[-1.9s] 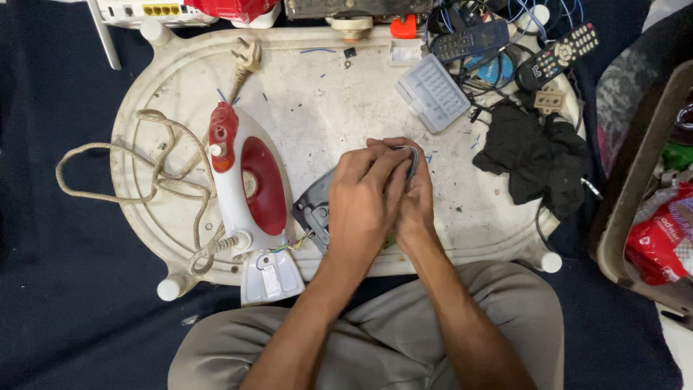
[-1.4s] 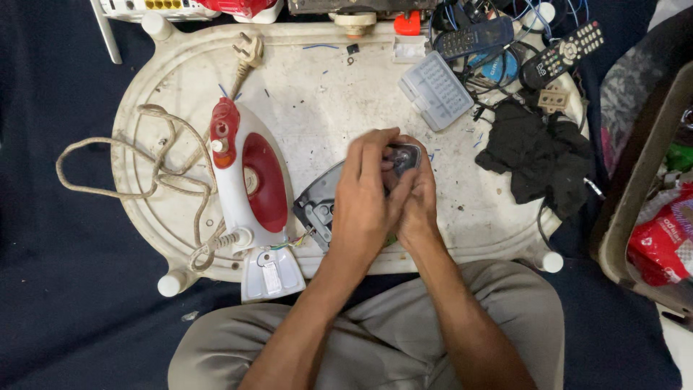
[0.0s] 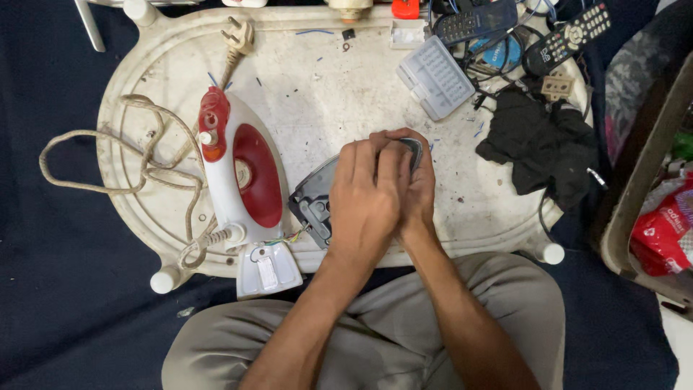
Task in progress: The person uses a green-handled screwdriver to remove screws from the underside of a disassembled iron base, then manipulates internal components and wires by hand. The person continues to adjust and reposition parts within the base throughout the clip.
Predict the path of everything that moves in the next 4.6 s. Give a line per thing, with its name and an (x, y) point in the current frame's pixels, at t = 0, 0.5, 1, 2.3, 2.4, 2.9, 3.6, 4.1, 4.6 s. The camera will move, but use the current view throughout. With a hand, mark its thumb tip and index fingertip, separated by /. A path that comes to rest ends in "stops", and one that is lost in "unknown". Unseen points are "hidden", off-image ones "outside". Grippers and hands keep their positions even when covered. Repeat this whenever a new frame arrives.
grey iron base plate: (342, 188) (343, 188) (345, 188) (343, 186) (342, 187) (344, 188) (355, 183) stops
left hand: (403, 164)/(396, 142) (403, 165)/(397, 151) (402, 165)/(394, 153) (403, 163)/(398, 151) (403, 160)/(397, 150) (403, 160)/(399, 148) (385, 156)/(375, 147) (386, 157)/(373, 150) (385, 167)/(374, 154)
right hand: (396, 148)/(393, 133) (400, 148)/(396, 135) (396, 150)/(398, 137) (395, 147)/(393, 135) (397, 146)/(394, 135) (397, 148)/(397, 133) (376, 164)/(402, 138) stops

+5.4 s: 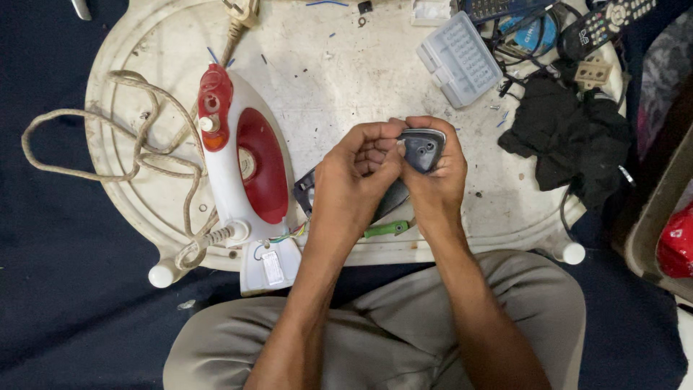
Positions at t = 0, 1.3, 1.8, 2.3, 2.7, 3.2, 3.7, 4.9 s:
small metal screw: (401, 142) hidden hidden hidden (427, 154) (423, 154) (420, 155) hidden
left hand: (400, 152)/(397, 132) (417, 159)/(420, 139) (414, 163)/(417, 144) (421, 163)/(423, 152) (414, 158)/(417, 145) (411, 153)/(413, 144) (409, 150)/(409, 143) (422, 169)/(416, 149)
right hand: (396, 147)/(412, 122) (383, 158)/(409, 125) (386, 156)/(410, 125) (386, 155)/(412, 124) (383, 160)/(409, 127) (381, 159)/(409, 127) (378, 162)/(408, 129) (388, 158)/(413, 133)

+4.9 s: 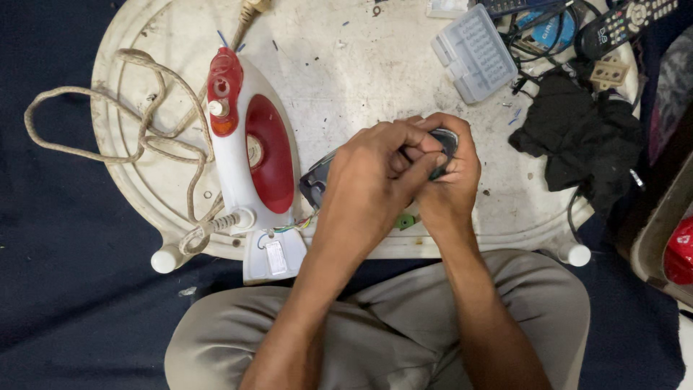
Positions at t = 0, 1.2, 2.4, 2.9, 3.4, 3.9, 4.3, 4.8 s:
left hand: (433, 161)/(427, 141) (436, 158)/(436, 133) (440, 151)/(437, 135) (440, 149)/(435, 138) (436, 153)/(435, 136) (437, 160)/(439, 132) (440, 150)/(433, 137) (437, 149)/(435, 134)
right hand: (396, 151)/(423, 125) (424, 132)/(424, 119) (435, 130)/(424, 117) (433, 130)/(423, 116) (431, 131)/(422, 117) (428, 129)/(421, 115) (431, 130)/(423, 118) (436, 129)/(423, 118)

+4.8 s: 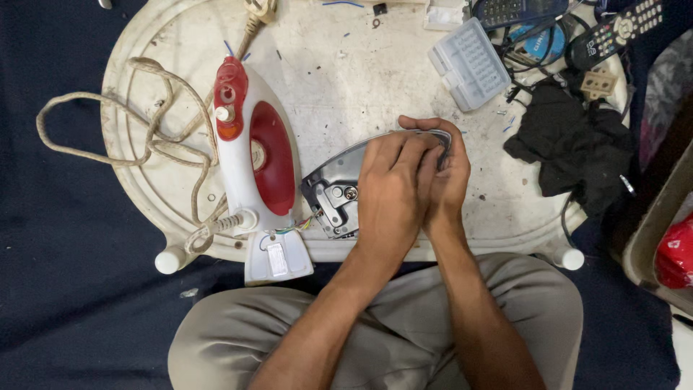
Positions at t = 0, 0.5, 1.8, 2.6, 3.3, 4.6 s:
left hand: (435, 154)/(433, 140) (433, 158)/(435, 138) (437, 155)/(436, 139) (436, 155)/(436, 139) (438, 158)/(428, 139) (409, 228)/(407, 229)
right hand: (435, 136)/(422, 125) (432, 136)/(419, 124) (434, 138)/(421, 127) (433, 137)/(421, 126) (433, 138)/(422, 126) (387, 157)/(413, 124)

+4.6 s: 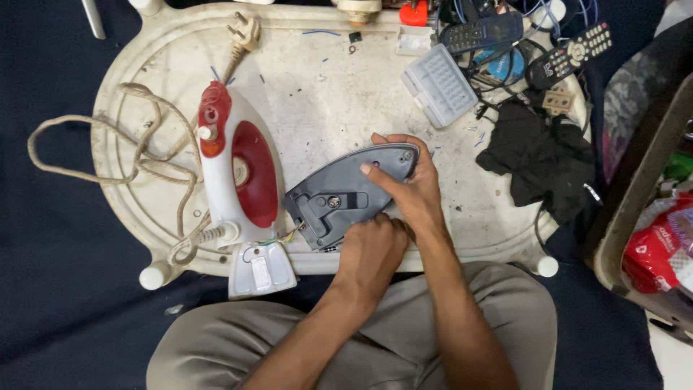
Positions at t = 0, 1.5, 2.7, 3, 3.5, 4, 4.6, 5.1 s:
grey iron base plate: (349, 193) (354, 189) (342, 190) (342, 190) (342, 190) (343, 193) (339, 197) (336, 199)
green-handled screwdriver: hidden (380, 144) (401, 149) (407, 151) (412, 155) hidden hidden hidden
left hand: (389, 237)/(388, 239) (378, 155)/(363, 126) (396, 160)/(396, 121) (386, 178)/(399, 121) (389, 181)/(401, 127) (425, 174)/(429, 133) (439, 173)/(442, 145) (443, 174)/(443, 148)
right hand: (365, 170)/(388, 140) (372, 166)/(387, 142) (375, 167)/(390, 139) (372, 166)/(390, 139) (382, 157)/(396, 127) (401, 152)/(392, 131) (384, 160)/(382, 139) (380, 166)/(382, 155)

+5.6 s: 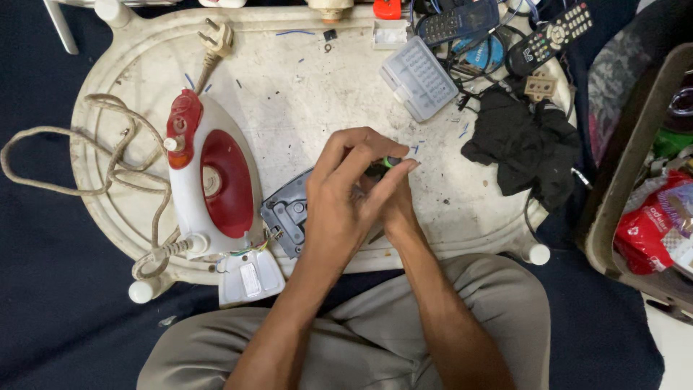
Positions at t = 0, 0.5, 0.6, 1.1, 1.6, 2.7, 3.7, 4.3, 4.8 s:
left hand: (409, 169)/(397, 148) (401, 170)/(386, 147) (402, 169)/(389, 146) (399, 169)/(387, 149) (397, 174)/(391, 154) (402, 165)/(403, 144) (388, 168)/(393, 148) (399, 176)/(396, 153) (409, 174)/(404, 154)
right hand: (360, 166)/(363, 154) (354, 182)/(361, 164) (357, 179)/(380, 149) (373, 184)/(380, 175) (370, 200)/(382, 177) (374, 187)/(382, 168) (370, 186)/(382, 165) (367, 186)/(381, 173) (377, 184)/(388, 179)

